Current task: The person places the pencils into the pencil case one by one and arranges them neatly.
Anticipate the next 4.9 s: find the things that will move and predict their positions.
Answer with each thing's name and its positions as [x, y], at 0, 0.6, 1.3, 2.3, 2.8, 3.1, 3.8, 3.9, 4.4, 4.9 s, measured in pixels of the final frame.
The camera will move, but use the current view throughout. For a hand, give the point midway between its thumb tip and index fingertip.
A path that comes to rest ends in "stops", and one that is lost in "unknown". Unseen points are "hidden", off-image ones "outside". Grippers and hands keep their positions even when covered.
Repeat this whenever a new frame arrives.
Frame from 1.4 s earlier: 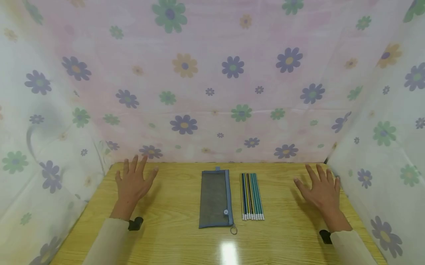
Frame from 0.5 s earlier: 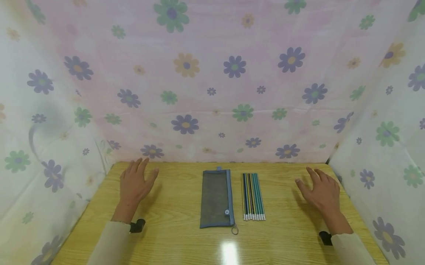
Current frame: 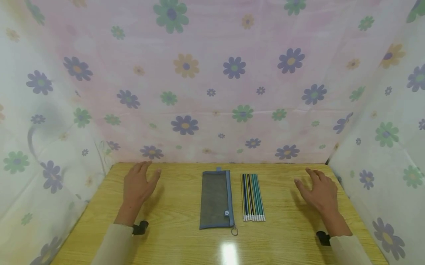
left hand: [151, 166] [156, 167] [167, 168] [191, 173] [199, 176] [204, 177] [214, 179] [215, 179] [222, 182] [226, 186]
right hand: [297, 175] [294, 175] [286, 174] [273, 178] [266, 181] [263, 181] [258, 183] [257, 184] [255, 185] [257, 190]

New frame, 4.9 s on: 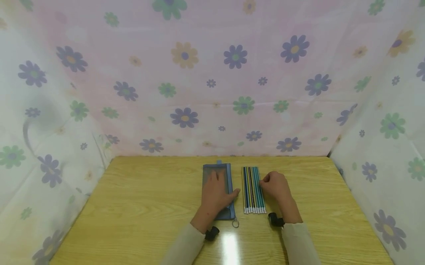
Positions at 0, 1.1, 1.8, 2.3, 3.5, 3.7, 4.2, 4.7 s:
teal striped pencil: [261, 190] [261, 190] [261, 190] [261, 190] [258, 185] [255, 184] [249, 184] [243, 185]
right hand: [258, 184] [260, 186] [257, 186] [257, 186] [255, 184] [253, 184] [244, 182] [237, 183]

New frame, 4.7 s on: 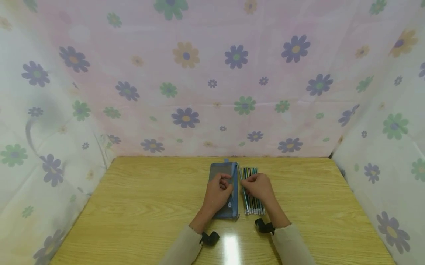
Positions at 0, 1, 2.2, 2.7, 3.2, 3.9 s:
right hand: [238, 184] [233, 183] [236, 182] [244, 178] [249, 178] [255, 179]

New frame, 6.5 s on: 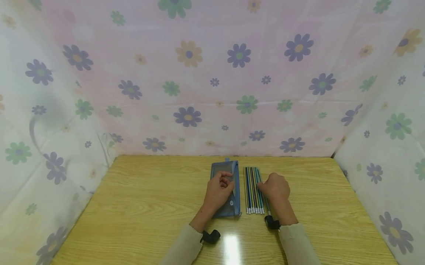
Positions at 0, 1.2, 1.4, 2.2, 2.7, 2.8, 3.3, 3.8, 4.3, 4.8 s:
teal striped pencil: [264, 190] [263, 188] [262, 188] [258, 186] [255, 185] [254, 184] [251, 183] [247, 184] [243, 185] [240, 186]
right hand: [259, 187] [257, 187] [256, 187] [252, 184] [249, 182] [249, 181] [246, 181] [242, 180] [239, 180] [236, 179]

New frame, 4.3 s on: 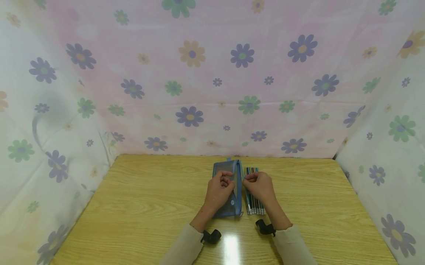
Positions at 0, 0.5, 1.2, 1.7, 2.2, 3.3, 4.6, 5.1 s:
right hand: [240, 181] [237, 180] [235, 180] [234, 180] [236, 179] [247, 175] [257, 180] [258, 182]

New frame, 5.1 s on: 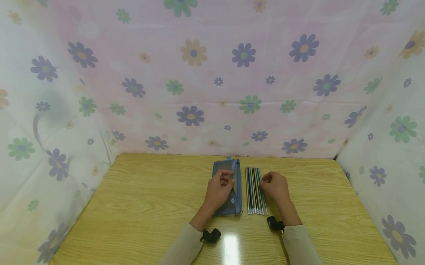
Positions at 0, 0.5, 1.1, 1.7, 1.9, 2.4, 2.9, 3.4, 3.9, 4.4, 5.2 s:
teal striped pencil: [262, 191] [266, 191] [267, 191] [267, 190] [266, 188] [259, 186] [255, 184] [249, 182] [245, 183] [241, 184] [240, 187]
right hand: [258, 182] [260, 188] [262, 188] [261, 188] [259, 188] [253, 183] [250, 182] [245, 180] [241, 179] [238, 180] [236, 180]

